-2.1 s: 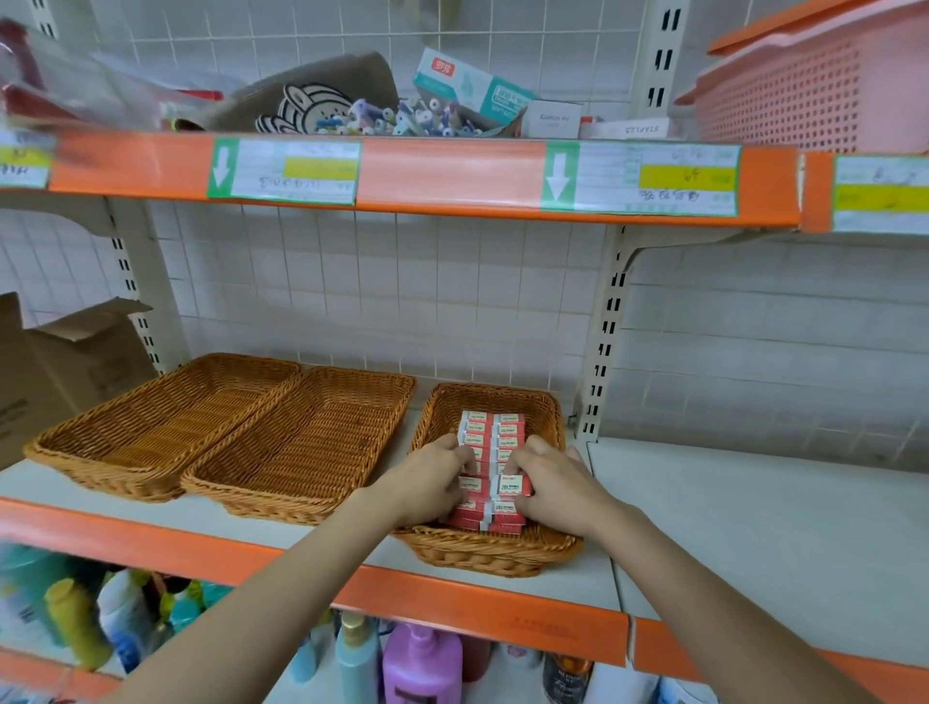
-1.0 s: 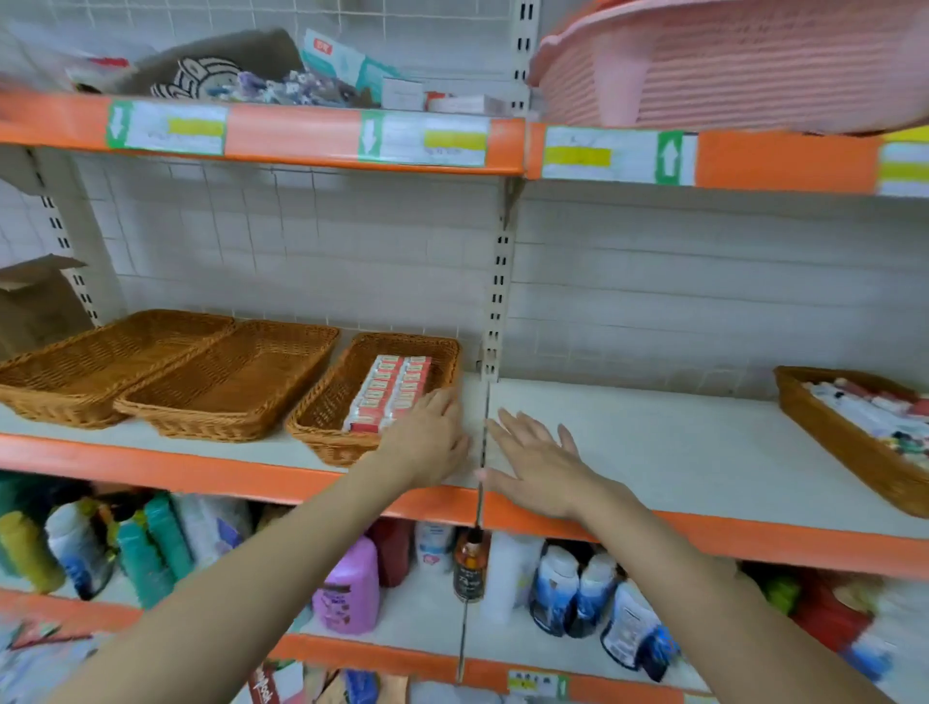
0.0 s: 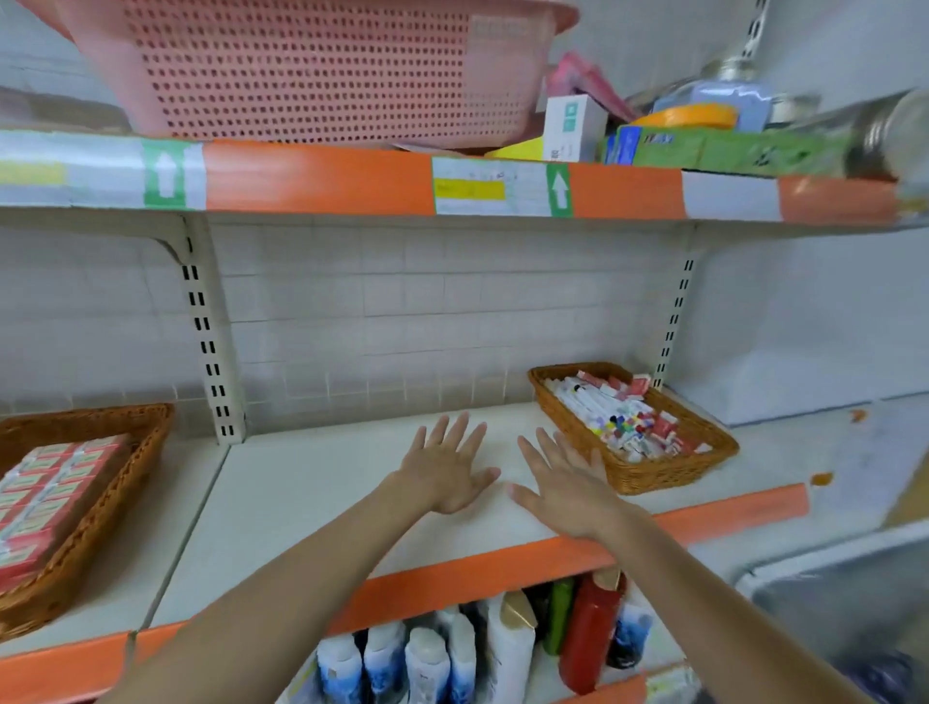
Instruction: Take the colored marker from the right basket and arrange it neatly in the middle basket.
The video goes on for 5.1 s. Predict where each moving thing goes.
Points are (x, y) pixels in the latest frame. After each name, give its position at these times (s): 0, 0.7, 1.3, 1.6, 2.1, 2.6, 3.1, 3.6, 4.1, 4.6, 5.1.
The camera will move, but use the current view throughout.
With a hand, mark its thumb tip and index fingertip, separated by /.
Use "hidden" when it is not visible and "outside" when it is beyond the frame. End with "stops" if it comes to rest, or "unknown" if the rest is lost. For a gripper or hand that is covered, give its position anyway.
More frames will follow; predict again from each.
red and white eraser: hidden hidden (627, 441) (615, 419) (463, 445) (150, 552) outside outside outside outside outside
red and white eraser: hidden hidden (653, 433) (647, 404) (493, 435) (216, 522) (78, 494) (33, 492) (54, 504) (24, 539) (17, 547)
left hand: (496, 467)/(484, 419) (641, 443)/(620, 440) (639, 453)/(624, 454) (611, 402)/(608, 407) (470, 446)/(471, 439) (156, 566)/(150, 534) outside outside outside outside outside
right hand: (507, 481)/(520, 432) (651, 437)/(644, 422) (647, 442)/(651, 440) (639, 409)/(655, 409) (491, 437)/(480, 426) (198, 545)/(192, 533) (42, 504)/(52, 486) (36, 481)/(12, 476) (13, 513)/(38, 473) outside outside

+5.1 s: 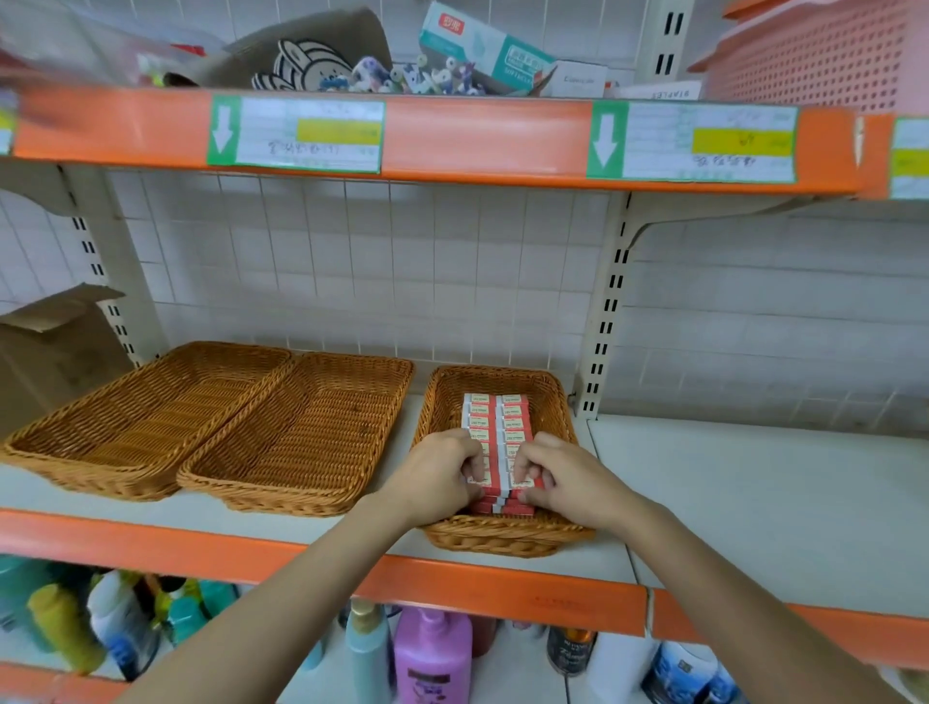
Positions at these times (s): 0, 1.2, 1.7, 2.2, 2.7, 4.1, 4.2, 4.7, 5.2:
red and white eraser: (523, 480) (542, 488) (542, 488) hidden hidden hidden hidden hidden hidden
red and white eraser: hidden hidden hidden hidden hidden outside outside (690, 524) (559, 466)
red and white eraser: hidden hidden hidden hidden hidden outside outside (718, 511) (588, 453)
left hand: (479, 484)/(480, 476) (743, 548)/(698, 469) (928, 514)/(880, 456) outside outside outside outside/(910, 484) (657, 510)/(645, 488) (535, 469)/(543, 450)
right hand: (516, 493)/(515, 478) (763, 562)/(734, 484) outside outside outside outside outside (699, 515)/(664, 480) (580, 453)/(555, 424)

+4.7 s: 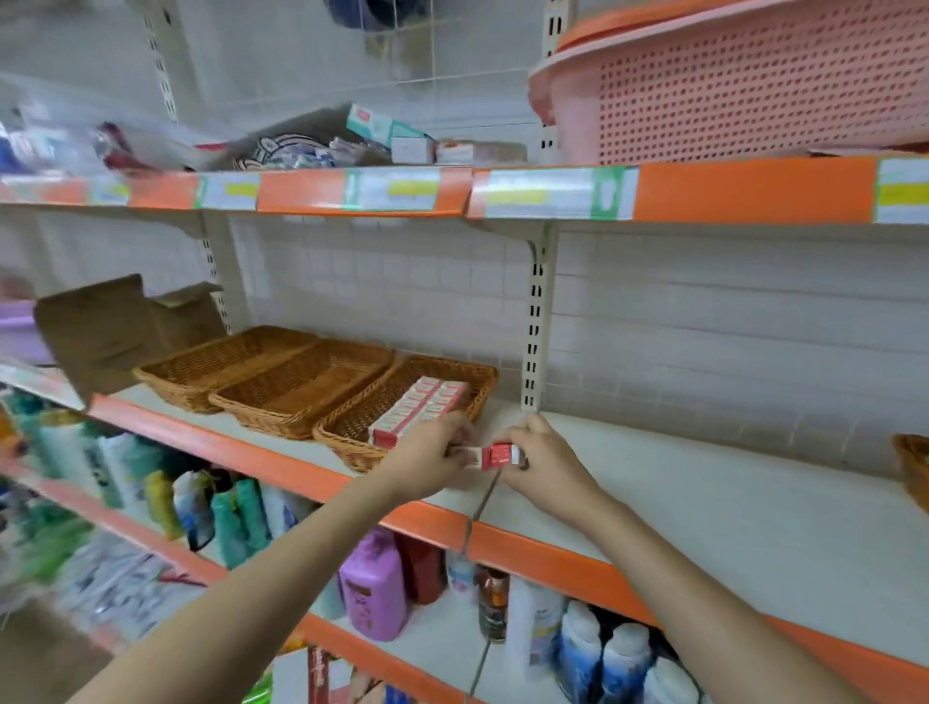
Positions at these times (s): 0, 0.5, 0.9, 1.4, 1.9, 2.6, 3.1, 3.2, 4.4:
red and white eraser: (467, 456) (414, 415) (415, 388) (431, 379) stops
red and white eraser: (502, 456) (449, 413) (448, 388) (459, 380) (456, 384) (449, 391) (454, 380) stops
left hand: (467, 452)/(470, 438) (406, 417)/(421, 407) (408, 387)/(416, 377) (422, 372)/(430, 365) (423, 381)/(434, 365) (421, 382)/(431, 367) (420, 370)/(432, 360) (421, 371)/(433, 361) (442, 416)/(451, 389)
right hand: (500, 462)/(489, 435) (448, 413)/(440, 392) (447, 389)/(443, 375) (452, 375)/(456, 369) (458, 370)/(462, 372) (446, 383)/(442, 377) (445, 376)/(452, 371) (446, 376)/(454, 370) (442, 428)/(472, 398)

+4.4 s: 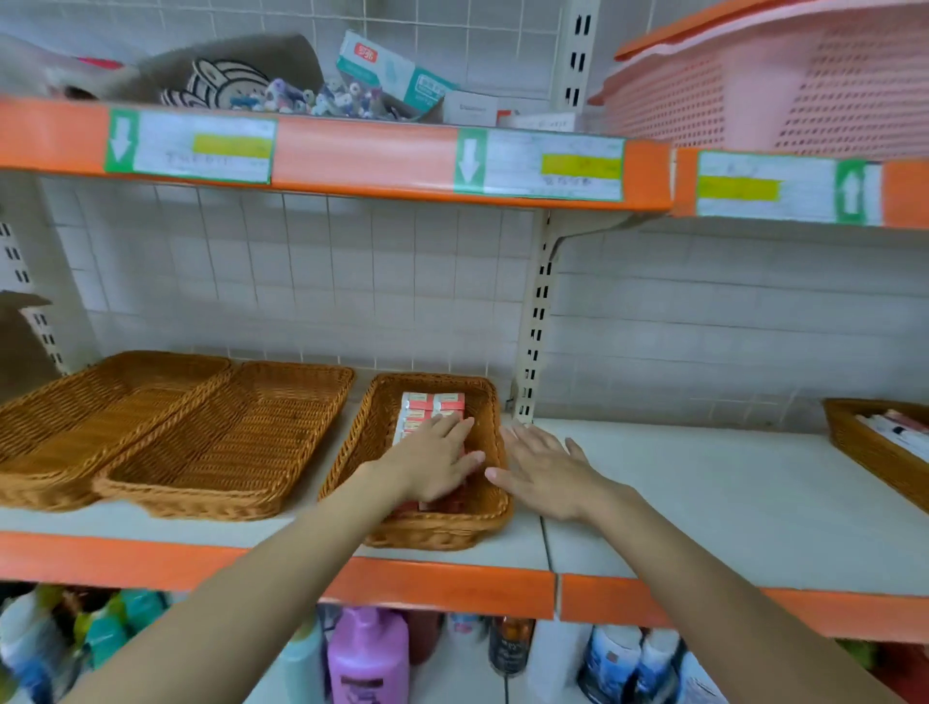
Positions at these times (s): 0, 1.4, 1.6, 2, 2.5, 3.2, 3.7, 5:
red and white eraser: hidden hidden hidden hidden hidden outside (818, 465) (414, 428)
red and white eraser: hidden hidden hidden hidden hidden outside (855, 478) (475, 416)
left hand: (480, 453)/(469, 415) (879, 516)/(843, 463) outside/(904, 462) outside outside outside (833, 462)/(806, 464) (410, 420)/(406, 408)
right hand: (489, 468)/(501, 423) (902, 516)/(909, 473) outside outside outside outside (869, 470)/(852, 465) (472, 414)/(467, 400)

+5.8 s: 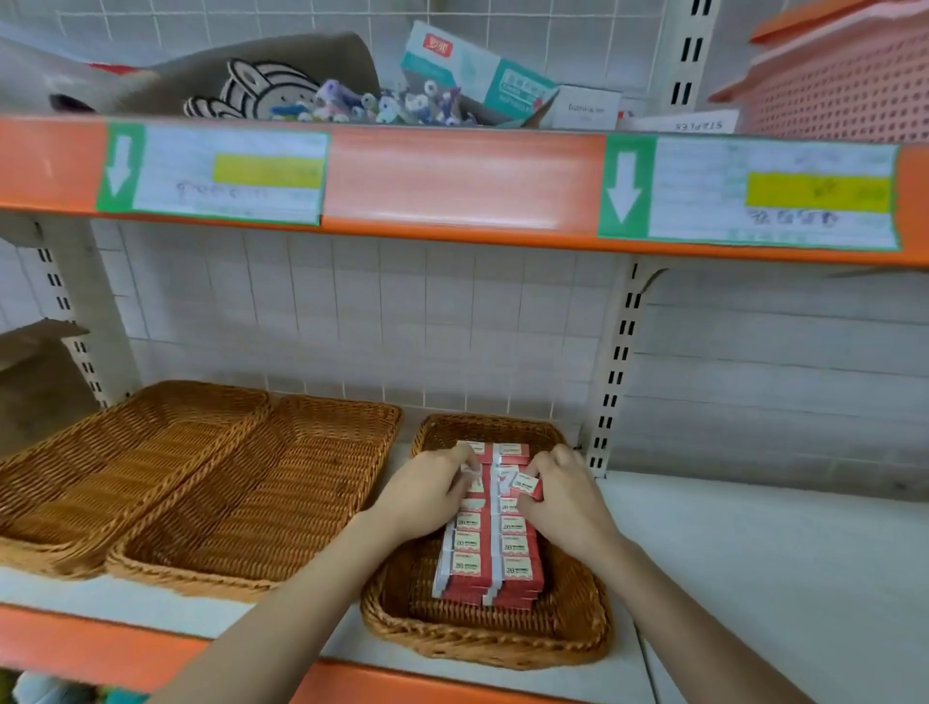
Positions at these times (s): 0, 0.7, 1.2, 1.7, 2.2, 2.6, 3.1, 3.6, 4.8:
red and white eraser: (470, 476) (477, 458) (475, 463) stops
red and white eraser: (525, 483) (514, 460) stops
left hand: (473, 465)/(481, 457) (471, 460)/(477, 437) (472, 462)/(475, 434) (471, 456)/(473, 437) (501, 500)/(482, 443) (591, 558)/(552, 488) (768, 579)/(722, 502) outside outside
right hand: (513, 482)/(522, 458) (507, 458)/(509, 442) (509, 458)/(507, 435) (511, 461)/(507, 443) (517, 502)/(532, 449) (603, 573)/(604, 504) (797, 596)/(786, 528) outside outside

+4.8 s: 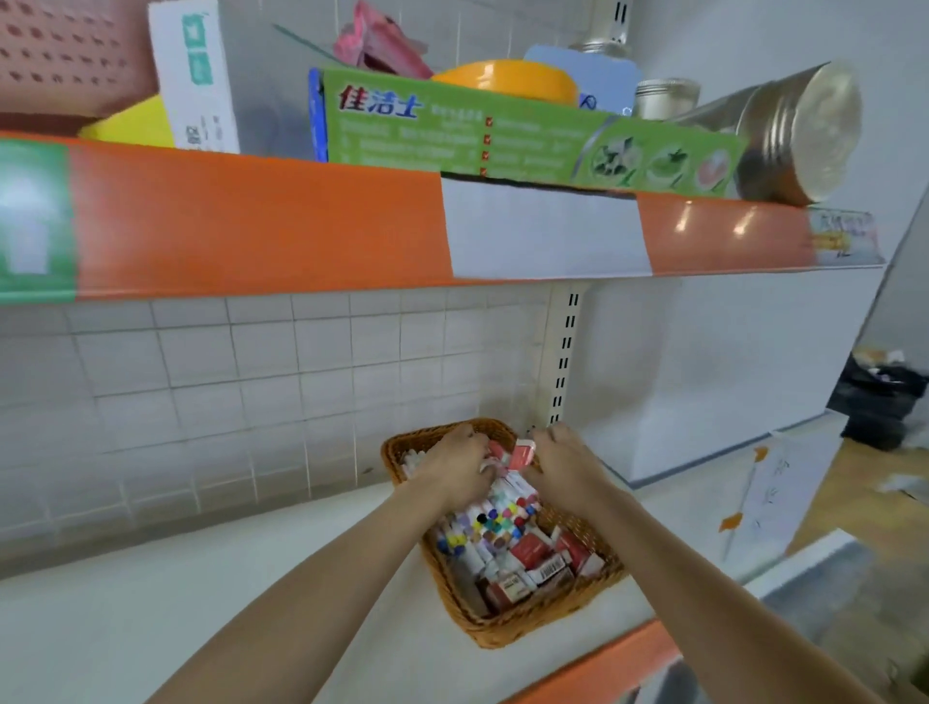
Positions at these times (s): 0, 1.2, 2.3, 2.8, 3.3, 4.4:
red and white eraser: (493, 457) (309, 529) outside outside outside outside
red and white eraser: (523, 454) (352, 510) outside outside outside outside
left hand: (496, 463)/(485, 452) (325, 526)/(290, 525) outside outside outside outside
right hand: (520, 461)/(527, 433) (340, 517)/(335, 486) outside outside outside outside

